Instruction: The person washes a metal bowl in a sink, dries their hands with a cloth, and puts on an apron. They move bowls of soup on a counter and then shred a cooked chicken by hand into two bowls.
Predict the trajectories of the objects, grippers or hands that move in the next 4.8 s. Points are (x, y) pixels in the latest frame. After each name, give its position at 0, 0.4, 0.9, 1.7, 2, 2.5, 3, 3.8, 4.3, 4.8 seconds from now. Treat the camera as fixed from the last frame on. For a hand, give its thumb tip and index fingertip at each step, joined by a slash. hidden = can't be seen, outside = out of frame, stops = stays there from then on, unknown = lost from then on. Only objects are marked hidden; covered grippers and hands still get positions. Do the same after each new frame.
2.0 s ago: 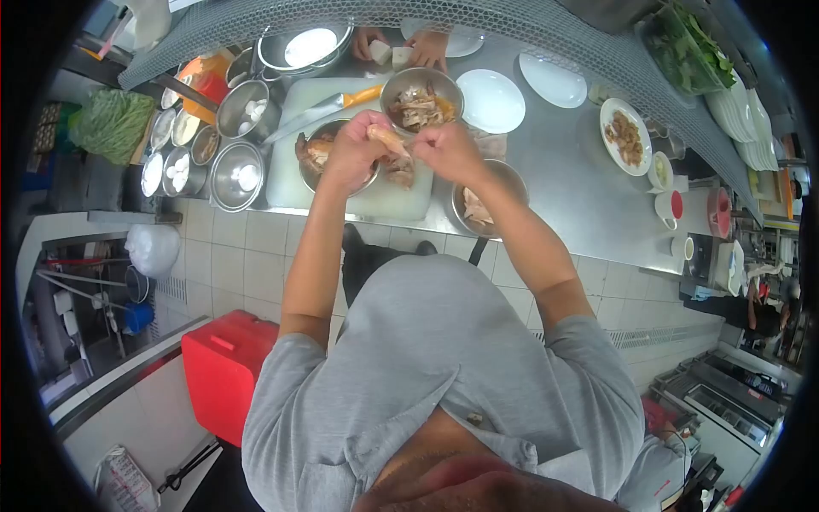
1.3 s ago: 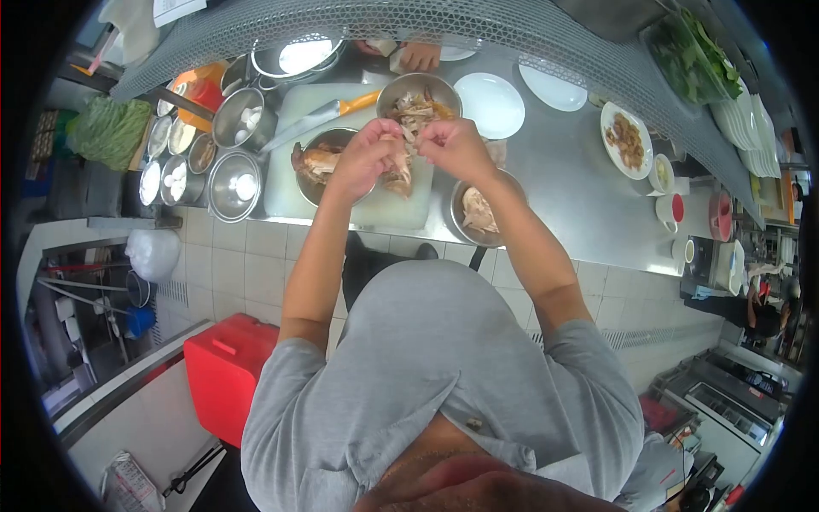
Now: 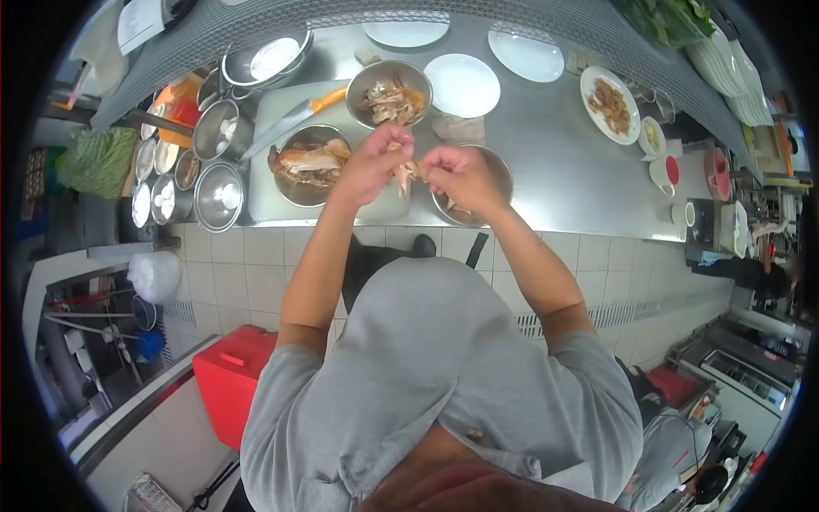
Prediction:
cooked chicken leg piece: (404, 173) (364, 177) (358, 159) (439, 162) (461, 165) (474, 173) (499, 175) stops
left hand: (409, 149)/(408, 140) (363, 166)/(361, 145) (340, 154)/(352, 131) (430, 146)/(433, 146) (456, 172)/(460, 160) (454, 176)/(462, 171) (461, 170)/(461, 166) (471, 174)/(474, 165) (466, 169)/(470, 158) (388, 98)/(389, 87)
right hand: (423, 171)/(423, 173) (401, 151)/(402, 154) (401, 108)/(401, 102) (442, 154)/(438, 147) (471, 167)/(466, 160) (488, 180)/(482, 175) (501, 186)/(492, 170) (476, 184)/(477, 174) (478, 191)/(477, 180) (485, 192)/(483, 181)

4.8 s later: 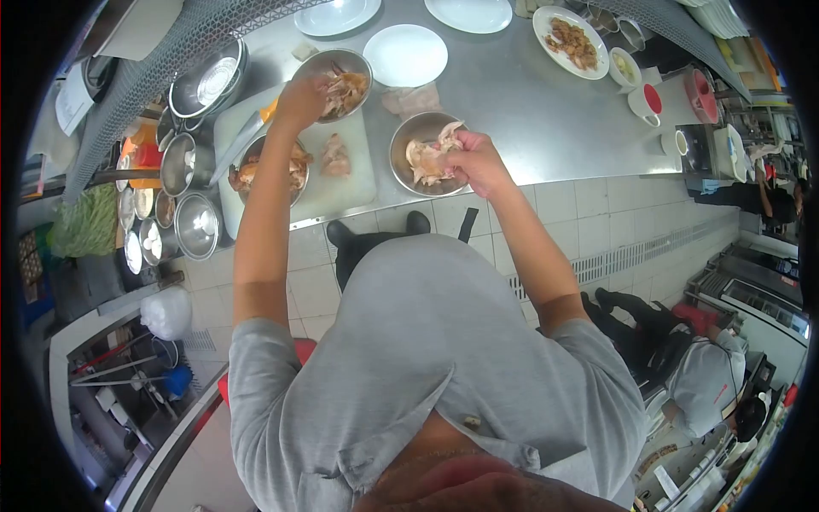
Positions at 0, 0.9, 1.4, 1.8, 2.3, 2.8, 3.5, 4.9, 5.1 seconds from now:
cooked chicken leg piece: (449, 140) (446, 135) (432, 139) (445, 132) (444, 134) (457, 123) (461, 121) (430, 159) (430, 157)
left hand: (326, 89)/(325, 78) (406, 118)/(406, 107) (422, 141)/(419, 128) (435, 161)/(423, 156) (429, 158)/(421, 151) (440, 170)/(442, 153) (419, 167)/(421, 166) (425, 162)/(424, 160) (414, 152)/(414, 149)
right hand: (441, 158)/(437, 148) (439, 149)/(434, 140) (435, 149)/(425, 137) (441, 139)/(438, 130) (438, 136)/(436, 127) (452, 126)/(449, 116) (455, 131)/(455, 118) (437, 170)/(437, 172) (446, 165)/(448, 169)

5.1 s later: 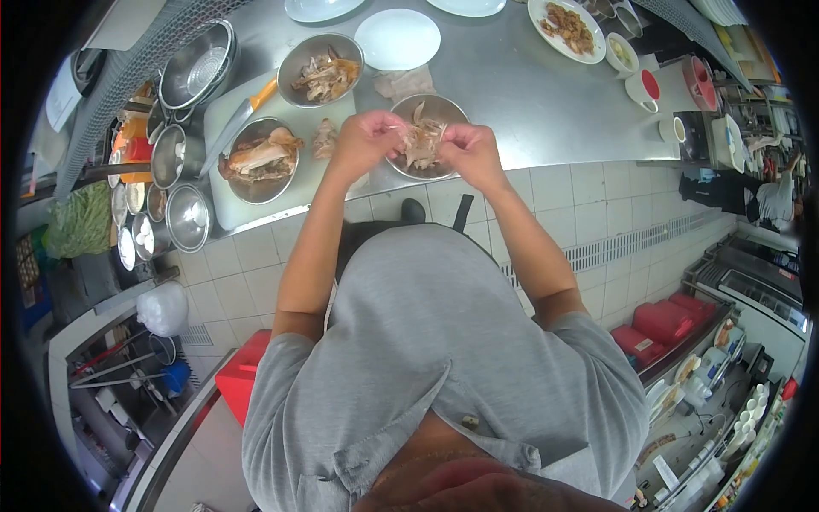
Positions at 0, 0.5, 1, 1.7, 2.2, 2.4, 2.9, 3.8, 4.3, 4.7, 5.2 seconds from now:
cooked chicken thigh chunk: (324, 140) (324, 140) (321, 143) (334, 147) (359, 130) (373, 127) (388, 119) (398, 124) (405, 124) (409, 125) (404, 119)
left hand: (405, 133)/(406, 130) (399, 149)/(401, 137) (318, 186)/(310, 161) (326, 145)/(325, 133) (346, 136)/(350, 105) (364, 132)/(368, 102) (381, 122)/(380, 104) (394, 125)/(390, 108) (396, 124)/(393, 107) (404, 128)/(399, 110) (398, 122)/(393, 105)
right hand: (439, 146)/(441, 150) (406, 87)/(411, 86) (327, 134)/(327, 119) (341, 146)/(338, 135) (408, 123)/(405, 120) (424, 137)/(430, 118) (399, 133)/(408, 127) (422, 135)/(416, 128) (434, 133)/(437, 124) (423, 138)/(425, 129) (422, 141)/(422, 133)

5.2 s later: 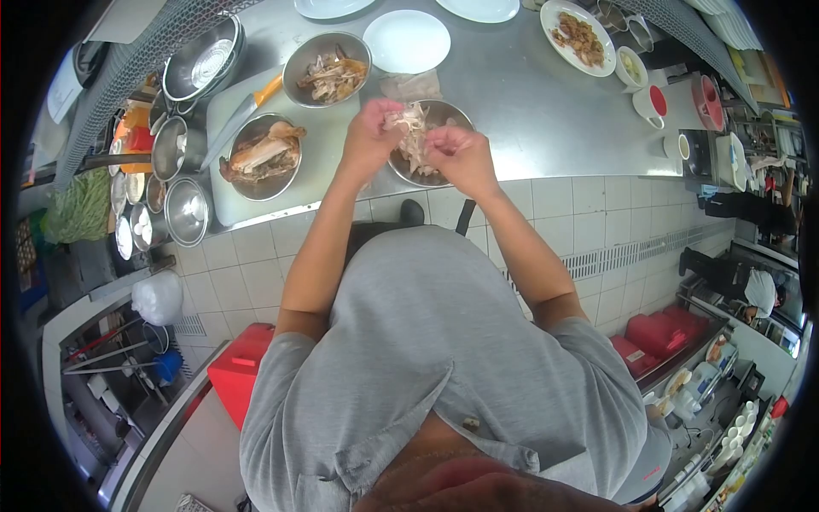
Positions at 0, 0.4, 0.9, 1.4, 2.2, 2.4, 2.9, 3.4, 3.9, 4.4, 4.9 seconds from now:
cooked chicken thigh chunk: (409, 125) (402, 124) (406, 134) (402, 138) (392, 139) (385, 135) (395, 141) stops
left hand: (404, 128)/(399, 111) (402, 132)/(399, 107) (411, 151)/(415, 110) (400, 154)/(404, 116) (381, 145)/(383, 114) (375, 140)/(377, 112) (396, 151)/(399, 120) (389, 159)/(395, 123) (378, 152)/(384, 119) (395, 144)/(397, 119) (395, 145)/(396, 118)
right hand: (427, 149)/(427, 141) (440, 146)/(439, 138) (418, 146)/(426, 134) (413, 149)/(416, 142) (426, 156)/(426, 150) (434, 158)/(435, 150) (410, 156)/(414, 147) (413, 157)/(414, 150) (445, 152)/(448, 145) (417, 149)/(416, 138) (414, 148)/(414, 138)

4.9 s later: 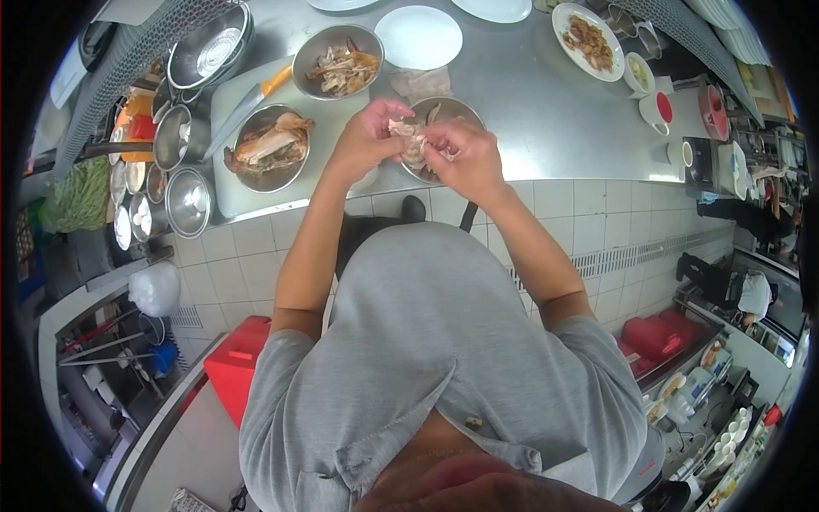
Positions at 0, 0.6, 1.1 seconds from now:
cooked chicken thigh chunk: (407, 136) (404, 130) (328, 57)
left hand: (409, 142)/(410, 114) (405, 142)/(407, 115) (321, 64)/(316, 40)
right hand: (429, 145)/(429, 135) (424, 148)/(429, 144) (457, 128)/(457, 123)

